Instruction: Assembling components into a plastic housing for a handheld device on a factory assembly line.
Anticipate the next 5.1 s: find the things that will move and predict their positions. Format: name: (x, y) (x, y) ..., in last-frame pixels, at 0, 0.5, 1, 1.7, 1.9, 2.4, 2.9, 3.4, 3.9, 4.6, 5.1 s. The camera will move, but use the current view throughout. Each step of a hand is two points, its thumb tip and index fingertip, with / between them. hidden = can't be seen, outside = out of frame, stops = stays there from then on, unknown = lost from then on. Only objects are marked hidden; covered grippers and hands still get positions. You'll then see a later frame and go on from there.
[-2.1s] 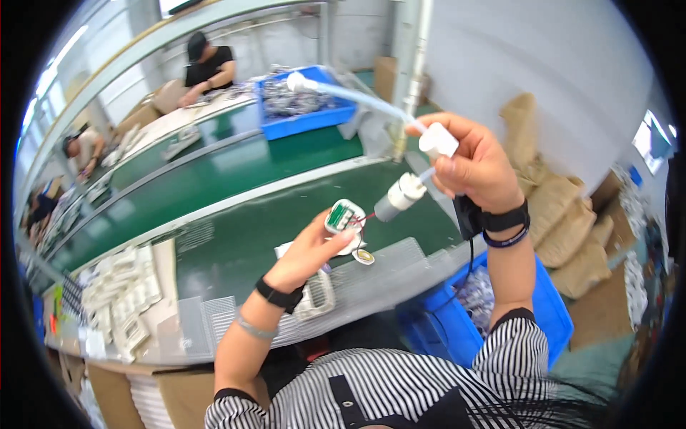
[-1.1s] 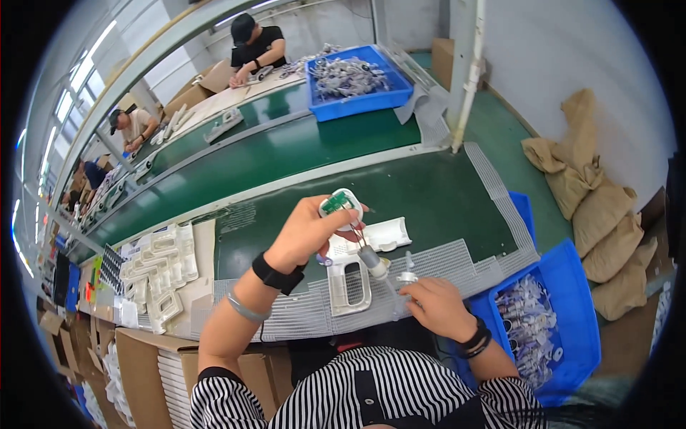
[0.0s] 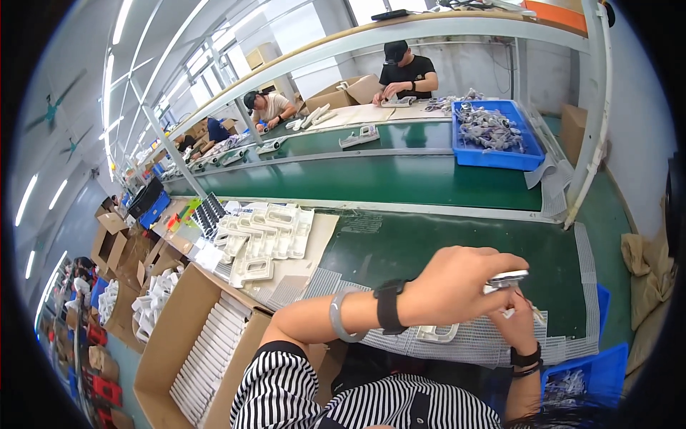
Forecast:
wired motor assembly with circuit board and tube: (508, 294) (507, 278) (513, 297) (472, 279) (469, 291) (456, 295) (458, 295) (448, 297) stops
white plastic gun-shaped housing half: (439, 327) (439, 327) (439, 327) (449, 267) (439, 277) (431, 286) (437, 289) (439, 289) (444, 291) stops
left hand: (507, 293)/(522, 264) (490, 284)/(497, 260) (467, 273)/(468, 263) (433, 283)/(429, 271) (428, 287)/(423, 279) (421, 284)/(415, 280) (423, 287)/(417, 284) (417, 282)/(411, 280) (416, 285)/(410, 278) (416, 290)/(415, 269) (417, 292)/(417, 271)
right hand: (487, 312)/(495, 287) (527, 285)/(530, 282) (522, 301)/(526, 301) (484, 291)/(484, 277) (479, 306)/(482, 293) (464, 307)/(469, 296) (466, 310)/(473, 298) (455, 310)/(462, 298) (448, 316)/(460, 294) (446, 316)/(460, 295) unknown

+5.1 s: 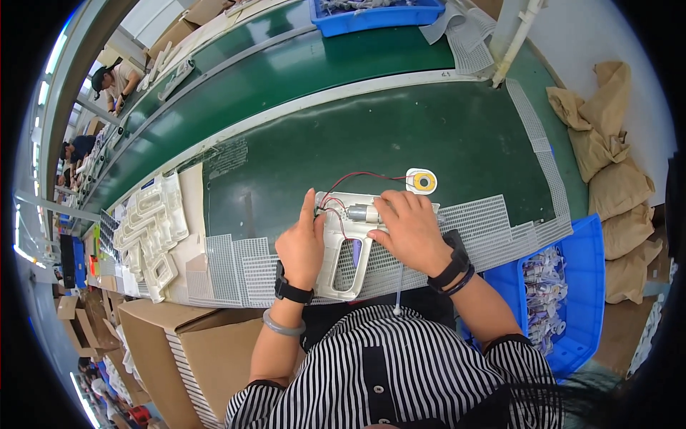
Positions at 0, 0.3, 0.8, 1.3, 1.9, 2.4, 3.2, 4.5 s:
wired motor assembly with circuit board and tube: (358, 213) (358, 212) (362, 209) (366, 207) (356, 207) (353, 211) (353, 212) (382, 213)
white plastic gun-shaped housing half: (349, 230) (348, 232) (339, 241) (333, 247) (322, 247) (321, 252) (331, 249) (374, 247)
left hand: (323, 218)/(310, 192) (331, 217)/(314, 190) (351, 260)/(349, 250) (329, 224)/(325, 227) (327, 249)/(323, 236) (328, 254)/(321, 241) (339, 262)/(334, 250) (386, 204)/(391, 187)

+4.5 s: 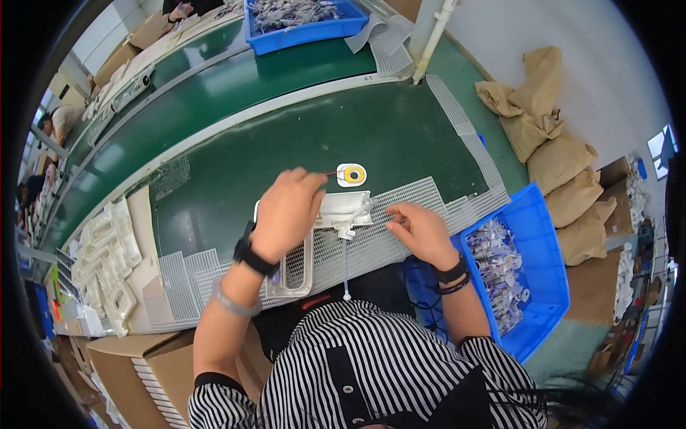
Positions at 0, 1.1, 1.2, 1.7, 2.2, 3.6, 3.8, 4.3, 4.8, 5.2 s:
wired motor assembly with circuit board and tube: (317, 207) (304, 211) (293, 213) (298, 214) (296, 214) (294, 213) stops
white plastic gun-shaped housing half: (313, 223) (313, 223) (313, 223) (313, 223) (313, 223) (291, 219) (292, 219) (293, 221) (297, 222) (300, 220)
left hand: (319, 198)/(322, 183) (312, 223)/(313, 209) (339, 230)/(343, 218) (359, 225)/(373, 197) (341, 201)/(349, 179) (354, 200)/(354, 198) stops
right hand: (387, 226)/(387, 212) (337, 191)/(329, 190) (340, 180)/(328, 165) (359, 231)/(363, 201) (370, 225)/(376, 183) (374, 207)/(367, 180) (372, 208)/(366, 181) (373, 213)/(366, 182) (370, 216)/(367, 185) (368, 215)/(362, 183)

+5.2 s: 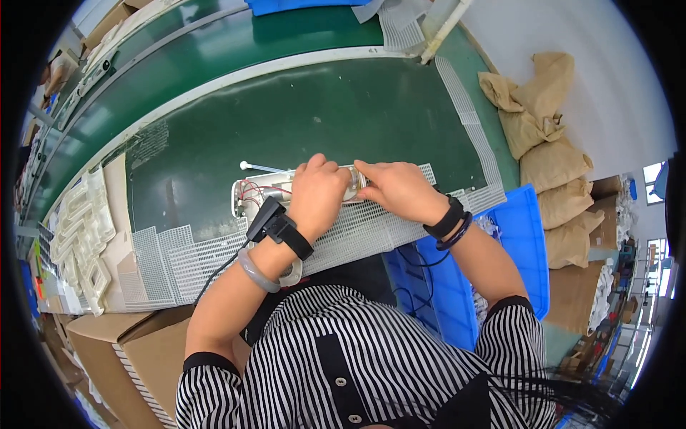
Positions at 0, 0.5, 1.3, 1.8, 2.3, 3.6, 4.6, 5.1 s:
wired motor assembly with circuit board and tube: (275, 193) (273, 193) (277, 191) (277, 192) (292, 191) (285, 195) (273, 196) (277, 193)
left hand: (344, 184)/(342, 182) (326, 185)/(334, 170) (283, 231)/(280, 207) (285, 235)/(281, 208) (293, 197)/(303, 172) (323, 216)/(329, 195) (330, 212)/(332, 197) (267, 213)/(251, 178)
right hand: (359, 200)/(357, 164) (360, 197)/(358, 166) (345, 199)/(346, 192) (346, 197)/(342, 193) (340, 213)/(344, 198) (341, 210)/(335, 196) (340, 209)/(336, 194) (348, 208)/(343, 196)

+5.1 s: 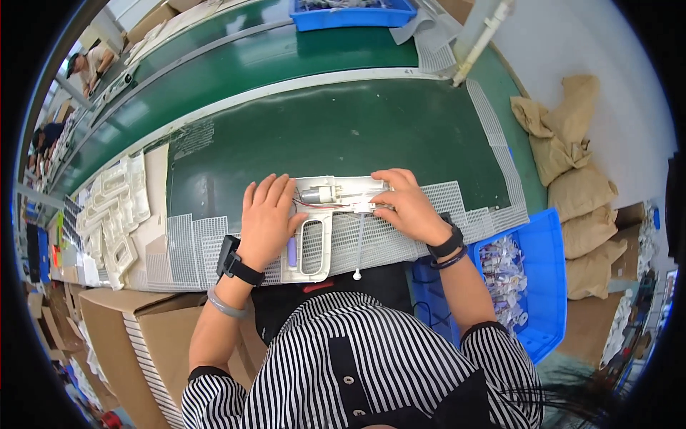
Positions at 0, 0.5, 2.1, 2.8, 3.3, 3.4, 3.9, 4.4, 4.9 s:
wired motor assembly with circuit board and tube: (313, 194) (314, 196) (322, 193) (328, 185) (297, 140) (276, 103) (253, 17) (250, 15) (230, 21)
white plastic gun-shaped housing half: (315, 212) (313, 213) (319, 213) (328, 203) (289, 155) (266, 113) (253, 15) (250, 16) (230, 20)
left hand: (301, 212)/(290, 178) (305, 207)/(293, 192) (303, 206)/(309, 184) (235, 264)/(220, 243) (206, 263)/(195, 249) (204, 263)/(194, 251) (193, 234)/(188, 226) (208, 224)/(204, 218) (197, 231)/(193, 224)
right hand: (377, 215)/(374, 203) (379, 214)/(377, 203) (381, 215)/(379, 204) (363, 175)/(359, 175) (341, 146)/(342, 148) (314, 109)/(313, 111) (268, 18)/(268, 19) (258, 20)/(260, 21) (153, 194)/(134, 180)

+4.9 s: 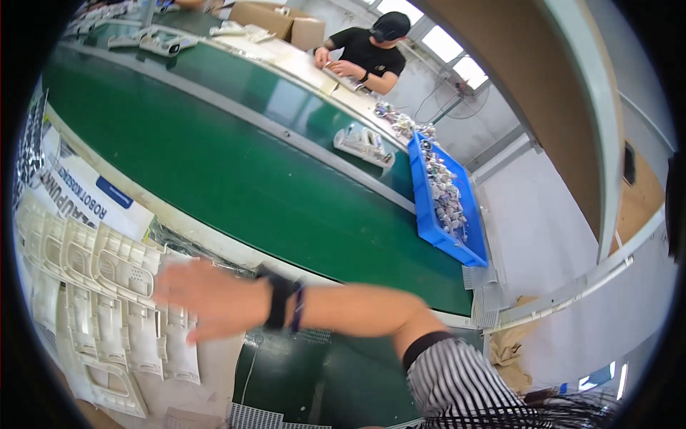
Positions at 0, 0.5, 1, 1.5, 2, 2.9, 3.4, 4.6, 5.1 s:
white plastic gun-shaped housing half: (155, 279) (287, 361) (411, 397) (410, 404) (419, 417) (415, 401) (413, 409) outside outside
wired motor assembly with circuit board and tube: hidden hidden hidden hidden hidden outside outside (473, 398) (476, 409)
left hand: (239, 401)/(231, 388) outside (338, 427)/(343, 412) outside/(356, 427) outside outside outside (496, 394)/(485, 390) (509, 386)/(487, 386)
right hand: (193, 340)/(156, 284) (298, 377)/(269, 360) outside/(398, 404) (421, 427)/(428, 413) outside outside outside/(518, 428) (463, 400)/(473, 382) (468, 417)/(463, 404)

